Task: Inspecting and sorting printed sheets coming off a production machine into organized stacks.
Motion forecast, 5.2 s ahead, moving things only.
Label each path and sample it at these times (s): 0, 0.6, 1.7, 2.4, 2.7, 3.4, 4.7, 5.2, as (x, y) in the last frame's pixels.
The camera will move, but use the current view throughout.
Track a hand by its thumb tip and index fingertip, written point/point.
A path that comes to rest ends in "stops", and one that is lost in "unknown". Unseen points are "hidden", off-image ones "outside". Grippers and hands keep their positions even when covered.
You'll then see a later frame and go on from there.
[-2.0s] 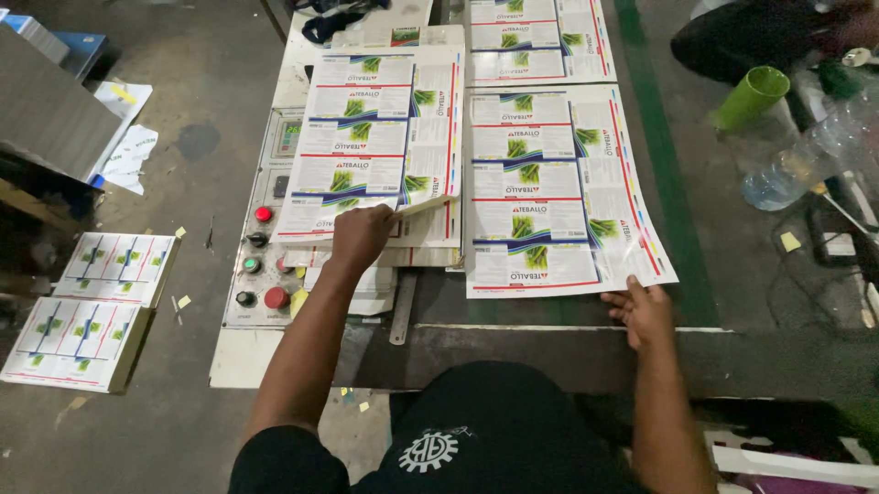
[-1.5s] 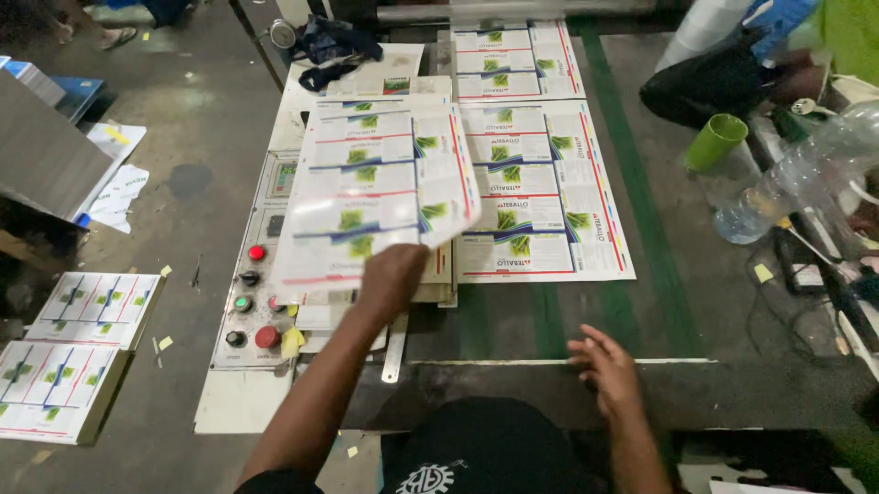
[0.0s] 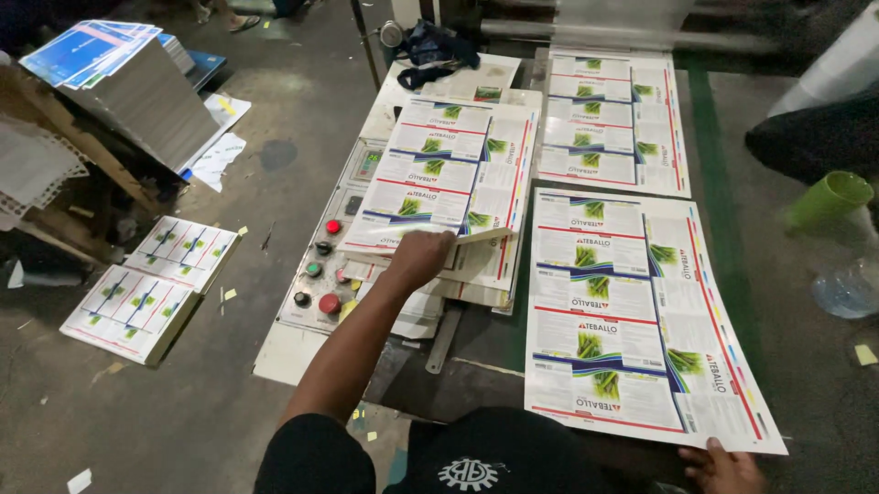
printed label sheet: (635, 309) (636, 254) (699, 136) (699, 136) (699, 136) (699, 136) hidden hidden
printed label sheet: (446, 172) (468, 189) (621, 257) (719, 280) (718, 260) (715, 116) stops
printed label sheet: hidden hidden (439, 202) (467, 195) (471, 198) (491, 198) (686, 300) (684, 277)
left hand: (445, 246)/(445, 243) (450, 265)/(450, 266) (536, 348)/(539, 334) (453, 292)/(455, 291) (462, 287)/(453, 288) (489, 281)/(489, 279) (457, 287)/(452, 288) (448, 273)/(448, 271)
right hand: (714, 442)/(713, 433) (679, 368)/(675, 364) (621, 373)/(614, 370) (714, 432)/(712, 424) (681, 415)/(676, 411) (654, 384)/(655, 370) (729, 441)/(727, 434) (692, 416)/(688, 410)

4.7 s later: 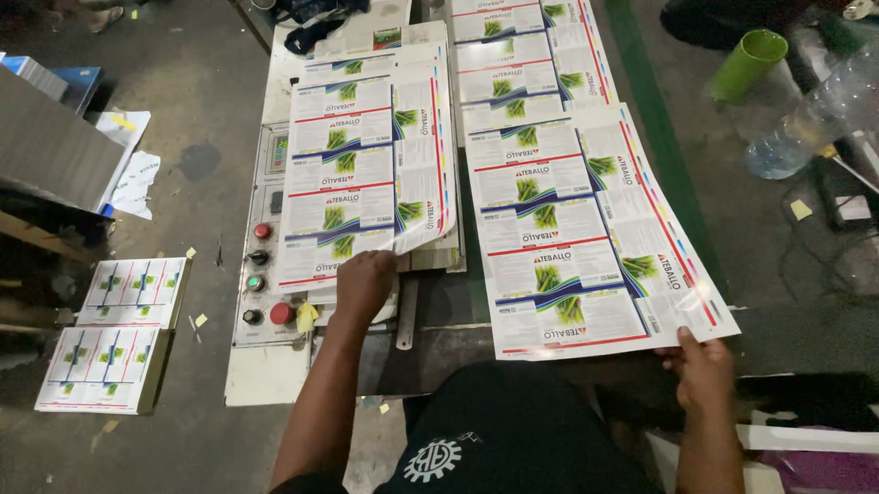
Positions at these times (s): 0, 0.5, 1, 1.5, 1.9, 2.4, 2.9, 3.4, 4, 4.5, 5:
printed label sheet: (588, 233) (566, 219) (517, 61) (517, 61) (517, 61) (517, 61) (517, 61) (517, 61) (517, 61) (517, 61) hidden
printed label sheet: (368, 172) (361, 177) (357, 168) (426, 232) (497, 221) (562, 226) (564, 224) (531, 186) (161, 241) stops
printed label sheet: hidden hidden hidden (332, 193) (332, 193) (358, 181) (358, 186) (349, 188) (352, 194) (451, 217) (553, 215)
left hand: (392, 264)/(389, 266) (376, 254)/(376, 252) (376, 250)/(377, 244) (512, 330)/(513, 320) (437, 295)/(427, 269) (391, 274)/(392, 271) (389, 262)/(378, 266) (378, 252)/(375, 251) (462, 279)/(465, 264) (470, 296)/(472, 279) (416, 289)/(387, 249)
right hand: (682, 329)/(680, 323) (647, 317)/(643, 311) (629, 293)/(637, 279) (534, 314)/(528, 319) (624, 303)/(621, 295) (678, 327)/(675, 319) (663, 330)/(661, 321) (638, 266)/(634, 262) (578, 291)/(572, 277) (601, 256)/(593, 248) (661, 286)/(655, 273)

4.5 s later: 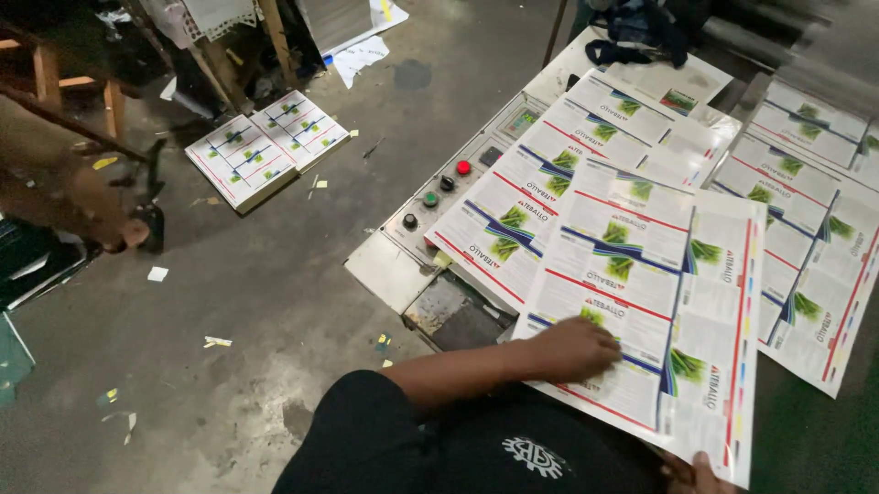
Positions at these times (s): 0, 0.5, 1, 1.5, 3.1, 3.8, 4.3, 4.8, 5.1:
printed label sheet: (646, 302) (729, 380) (741, 366) (761, 352) outside stops
printed label sheet: (549, 192) (549, 192) (666, 201) (719, 248) hidden (723, 316) (799, 282) (803, 268) (829, 233)
printed label sheet: hidden hidden hidden hidden (578, 189) (572, 160) (583, 177) (585, 188) (603, 180)
left hand: (605, 374)/(615, 363) (552, 323)/(557, 274) (552, 307)/(550, 294) (563, 292)/(547, 290) (549, 322)/(563, 284) (532, 242)/(520, 240) (526, 239)/(524, 236) (514, 233)/(513, 227) (511, 221)/(511, 215)
right hand: (713, 445)/(709, 431) outside outside outside/(758, 491) unknown

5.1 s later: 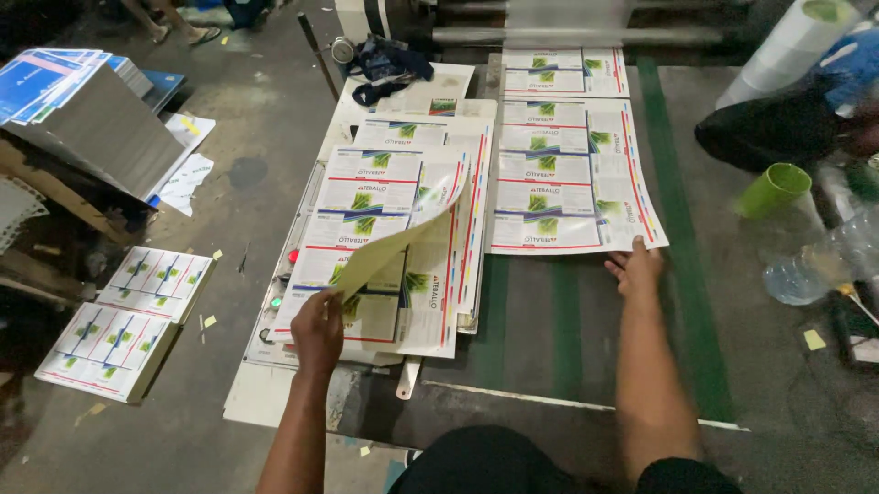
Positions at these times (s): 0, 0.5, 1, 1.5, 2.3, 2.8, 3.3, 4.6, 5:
printed label sheet: (570, 173) (547, 111) (547, 111) (547, 111) (547, 111) (547, 111) hidden hidden hidden
printed label sheet: (371, 236) (418, 223) (524, 260) (573, 252) (538, 168) stops
printed label sheet: (412, 302) (412, 302) (412, 302) (381, 236) (415, 263) (508, 274) (588, 303) (549, 138) (549, 138)
printed label sheet: hidden hidden hidden hidden hidden (392, 200) (392, 200) (457, 275) (525, 290)
left hand: (342, 297)/(338, 291) (465, 333)/(470, 317) (446, 349)/(445, 330) (400, 335)/(403, 321) (460, 360)/(466, 343) (450, 322)/(453, 300) (416, 298)/(417, 286) (514, 392)/(514, 380) (442, 309)/(442, 288)
right hand: (639, 239)/(637, 234) (507, 344)/(504, 326) (594, 355)/(591, 347) (636, 365)/(633, 357) (551, 351)/(549, 338) (597, 372)/(596, 363) (673, 416)/(675, 406) (533, 378)/(524, 373) (623, 390)/(621, 384)

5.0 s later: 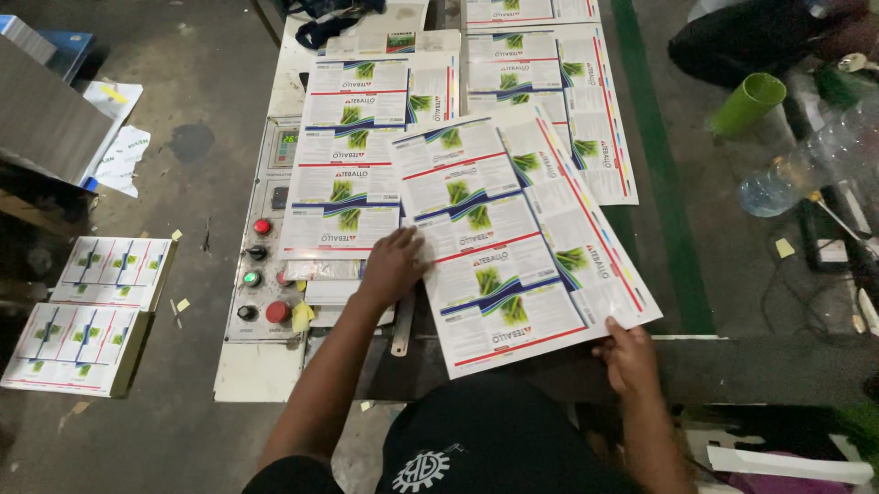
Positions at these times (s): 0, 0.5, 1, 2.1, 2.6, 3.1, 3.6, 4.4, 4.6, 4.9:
printed label sheet: (515, 233) (582, 247) (573, 233) (526, 44) stops
printed label sheet: (360, 151) (384, 158) (385, 166) (431, 230) (516, 228) (586, 232) (566, 227) (539, 75) stops
printed label sheet: hidden hidden hidden (345, 206) (345, 206) (390, 168) (368, 170) (429, 218) (461, 221) (522, 236)
left hand: (427, 265)/(424, 244) (403, 247)/(404, 244) (396, 250)/(393, 251) (503, 326)/(503, 312) (442, 298)/(437, 280) (391, 278)/(393, 265) (367, 244)/(362, 243) (485, 326)/(489, 312) (492, 333)/(493, 313) (433, 272)/(423, 241)
right hand: (608, 320)/(606, 315) (663, 350)/(665, 340) (642, 345)/(642, 338) (526, 318)/(517, 310) (613, 318)/(609, 312) (668, 344)/(665, 336) (646, 339)/(643, 331) (535, 325)/(529, 314) (546, 319)/(540, 313) (608, 322)/(607, 312)

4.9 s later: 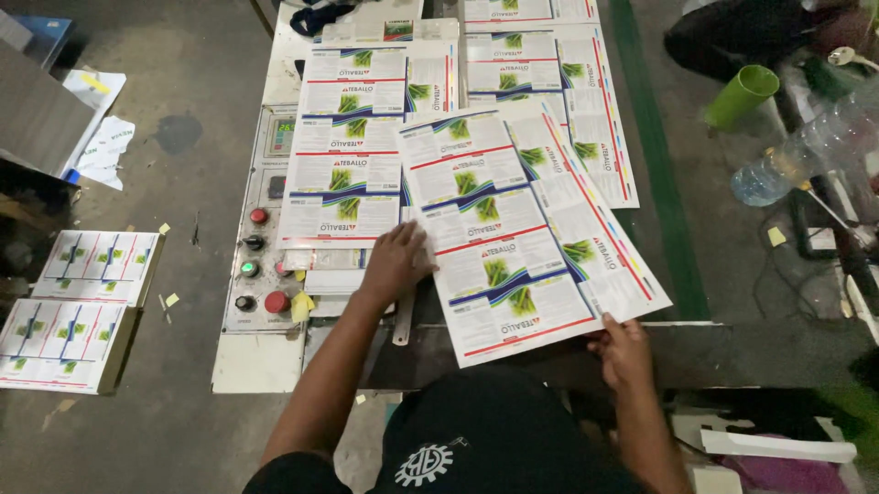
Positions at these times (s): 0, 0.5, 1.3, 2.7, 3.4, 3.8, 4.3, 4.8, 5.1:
printed label sheet: (525, 231) (591, 237) (575, 214) (550, 79) stops
printed label sheet: (360, 140) (360, 140) (393, 142) (535, 237) (589, 250) (585, 234) (578, 171) stops
printed label sheet: hidden hidden hidden (362, 143) (369, 152) (390, 182) (390, 198) (448, 231) (502, 232)
left hand: (432, 267)/(421, 236) (413, 251)/(408, 234) (394, 220)/(390, 223) (432, 260)/(421, 226) (394, 211)/(393, 210) (418, 254)/(415, 250) (432, 276)/(430, 271) (522, 340)/(523, 327) (451, 263)/(450, 246)
right hand: (606, 315)/(605, 306) (664, 338)/(662, 332) (626, 324)/(623, 318) (619, 320)/(616, 313) (660, 355)/(658, 347) (640, 340)/(638, 332) (617, 302)/(621, 289) (541, 322)/(533, 315) (602, 322)/(598, 315)

